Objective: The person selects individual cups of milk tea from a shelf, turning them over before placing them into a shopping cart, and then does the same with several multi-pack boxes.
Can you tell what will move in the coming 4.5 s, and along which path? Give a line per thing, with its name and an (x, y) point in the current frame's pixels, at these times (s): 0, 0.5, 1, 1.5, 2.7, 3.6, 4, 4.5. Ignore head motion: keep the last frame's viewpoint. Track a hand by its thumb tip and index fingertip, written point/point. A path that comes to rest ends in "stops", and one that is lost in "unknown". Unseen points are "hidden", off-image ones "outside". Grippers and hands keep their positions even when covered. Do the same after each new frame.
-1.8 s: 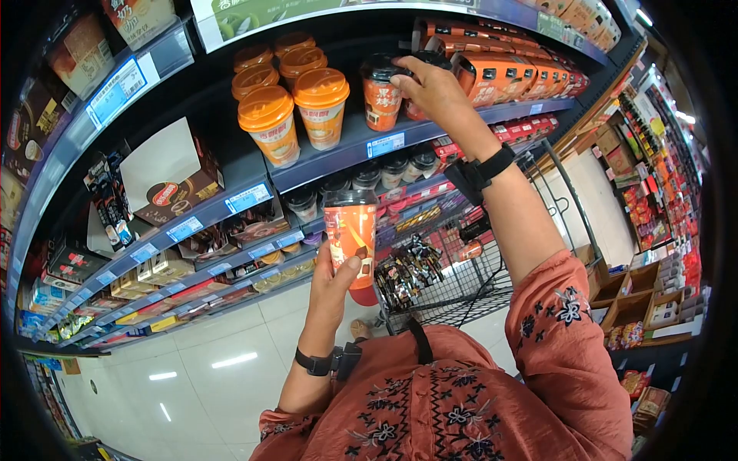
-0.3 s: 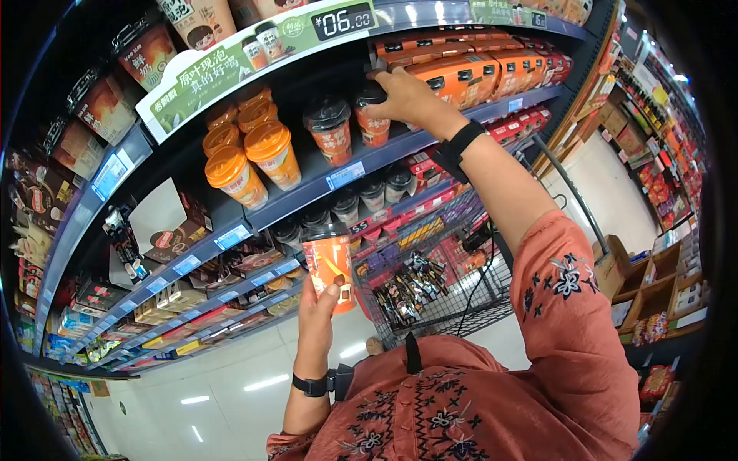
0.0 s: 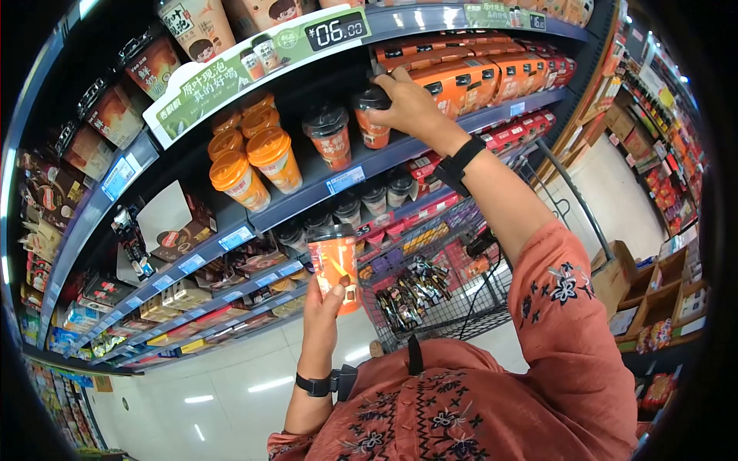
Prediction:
orange milk tea cup with black lid: (336, 270) (325, 230) (376, 219) (362, 229) (361, 230) (359, 225) (358, 226) (349, 228)
orange milk tea cup with black lid: (372, 118) (409, 177) (426, 225) (412, 233) (414, 225) (411, 223) (411, 222) (403, 222)
left hand: (338, 285)/(334, 266) (322, 252)/(333, 225) (384, 245)/(369, 211) (373, 250)/(358, 224) (365, 252)/(365, 227) (358, 241)/(373, 223) (357, 242)/(370, 222) (348, 242)/(360, 224)
right hand: (369, 114)/(376, 80) (448, 153)/(424, 125) (456, 189)/(430, 169) (434, 204)/(399, 207) (419, 232)/(426, 194) (417, 252)/(441, 195) (420, 248)/(434, 201) (411, 246)/(424, 203)

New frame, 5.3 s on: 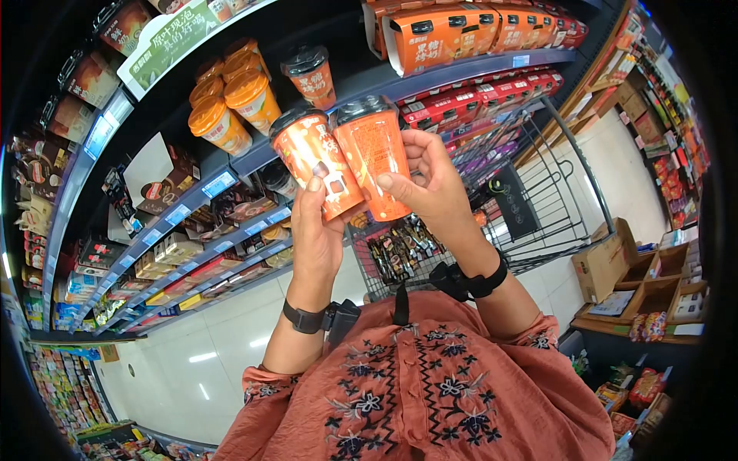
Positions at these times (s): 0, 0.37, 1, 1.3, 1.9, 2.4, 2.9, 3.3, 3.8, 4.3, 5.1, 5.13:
orange milk tea cup with black lid: (316, 162) (315, 161) (316, 160) (314, 162) (297, 161) (279, 188) (273, 196) (270, 197) (274, 200) (278, 200) (298, 174) (304, 171)
orange milk tea cup with black lid: (376, 158) (376, 158) (375, 158) (375, 162) (384, 141) (374, 85) (345, 29) (307, 36) (302, 43) (292, 50) stops
right hand: (382, 177)/(398, 137) (383, 175)/(399, 138) (383, 174)/(399, 138) (384, 177)/(398, 132) (392, 126)/(378, 106) (361, 56)/(370, 42) (328, 14)/outside (302, 34)/(306, 15) (307, 40)/(300, 24) (297, 29)/(303, 32) (336, 80)/(328, 81) (339, 89)/(328, 88)

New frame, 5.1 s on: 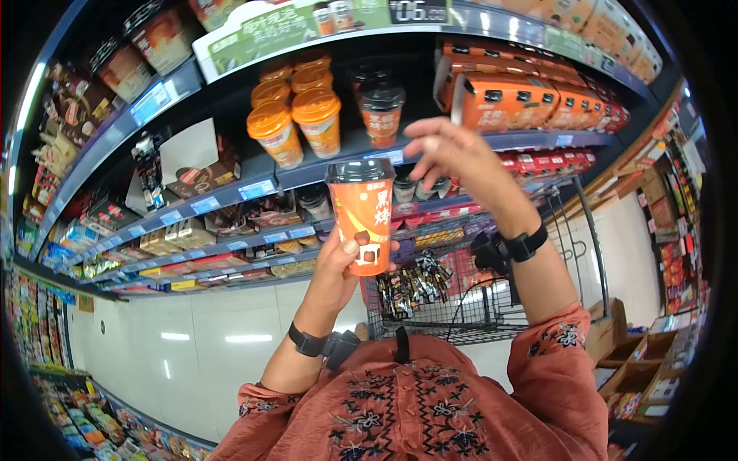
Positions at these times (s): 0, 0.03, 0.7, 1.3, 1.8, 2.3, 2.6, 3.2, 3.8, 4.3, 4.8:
orange milk tea cup with black lid: (362, 217) (369, 216) (478, 169) (447, 89) (419, 87) (415, 84) stops
left hand: (353, 238)/(372, 210) (357, 239)/(378, 212) (377, 226)/(398, 225) (324, 258)/(335, 253) (321, 263)/(331, 258) (330, 271)/(340, 267) (345, 274)/(354, 271) (391, 260)/(396, 257) (441, 303)/(431, 299) (431, 308)/(423, 308) (425, 311)/(417, 311)
right hand: (426, 141)/(411, 134) (427, 152)/(409, 141) (506, 139)/(490, 123) (444, 85)/(466, 73) (418, 82)/(439, 60) (412, 81)/(429, 55) (418, 93)/(446, 58) (432, 114)/(435, 104) (524, 245)/(526, 249) (485, 273)/(497, 278) (477, 276)/(485, 283)

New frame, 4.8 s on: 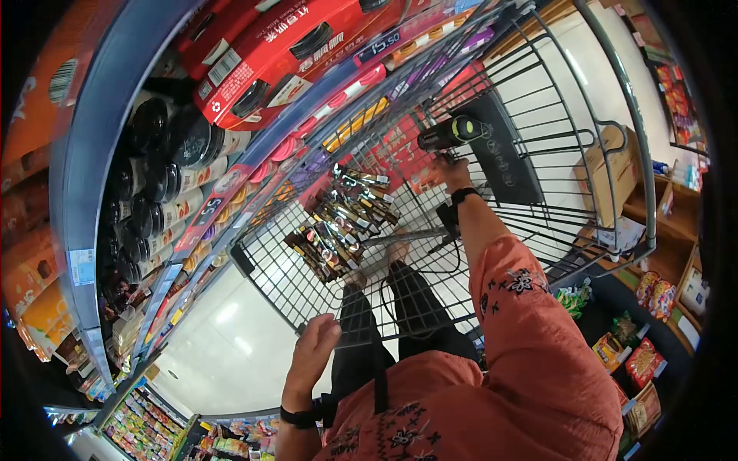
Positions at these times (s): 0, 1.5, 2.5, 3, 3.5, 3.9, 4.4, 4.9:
orange milk tea cup with black lid: (430, 175) outside outside outside hidden hidden hidden hidden
left hand: (336, 330)/(332, 320) outside/(166, 455) outside outside/(157, 440) (200, 441)/(161, 403) (207, 430)/(180, 393) (216, 430)/(191, 393) (226, 439)/(209, 403)
right hand: (432, 162)/(450, 163) outside outside outside unknown

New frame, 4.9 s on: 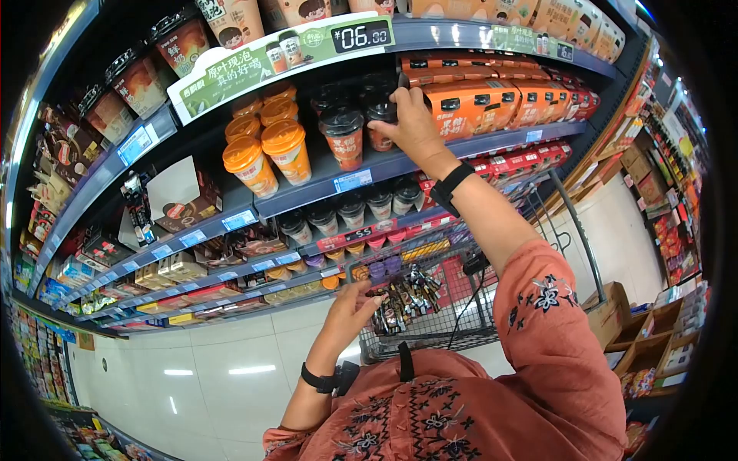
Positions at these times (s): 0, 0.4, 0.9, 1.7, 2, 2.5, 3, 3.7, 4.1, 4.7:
left hand: (380, 299)/(370, 283) (377, 294)/(367, 277) (384, 297)/(376, 281) (377, 300)/(368, 284) (361, 286)/(353, 270) (368, 278)/(360, 263) (359, 296)/(352, 282) (342, 314)/(339, 302) (357, 323)/(354, 311) (385, 332)/(383, 318)
right hand: (376, 123)/(394, 98) (377, 127)/(395, 100) (384, 121)/(399, 97) (372, 96)/(391, 73) (374, 83)/(385, 80) (373, 80)/(375, 82) (373, 107)/(395, 94) (393, 132)/(408, 114) (425, 296)/(429, 277) (453, 330)/(447, 326)

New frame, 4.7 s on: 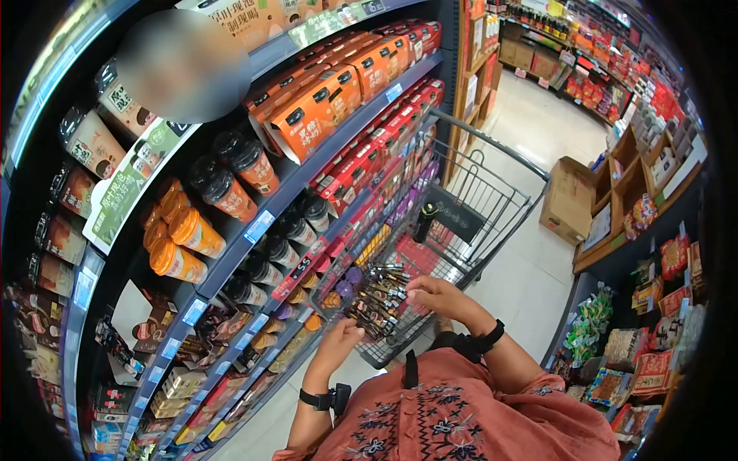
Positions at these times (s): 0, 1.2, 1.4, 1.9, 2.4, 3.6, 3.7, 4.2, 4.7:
orange milk tea multi-pack box: (315, 114) (329, 102) (326, 105) (323, 106) (322, 104) (331, 105) (330, 105) (342, 107) (377, 129)
left hand: (362, 332)/(355, 322) (301, 134)/(286, 134) (290, 134)/(286, 142) (287, 131)/(286, 141) (283, 128)/(283, 138) (288, 128)/(292, 133) (290, 128)/(292, 134) (317, 146)/(315, 154) (379, 171)/(374, 176)
right hand: (411, 293)/(407, 293) (469, 203)/(461, 211) (475, 202)/(467, 209) (471, 202)/(464, 208) (470, 202)/(462, 208) (440, 197)/(431, 203) (440, 197)/(430, 204) (378, 122)/(363, 139) (402, 121)/(372, 134)

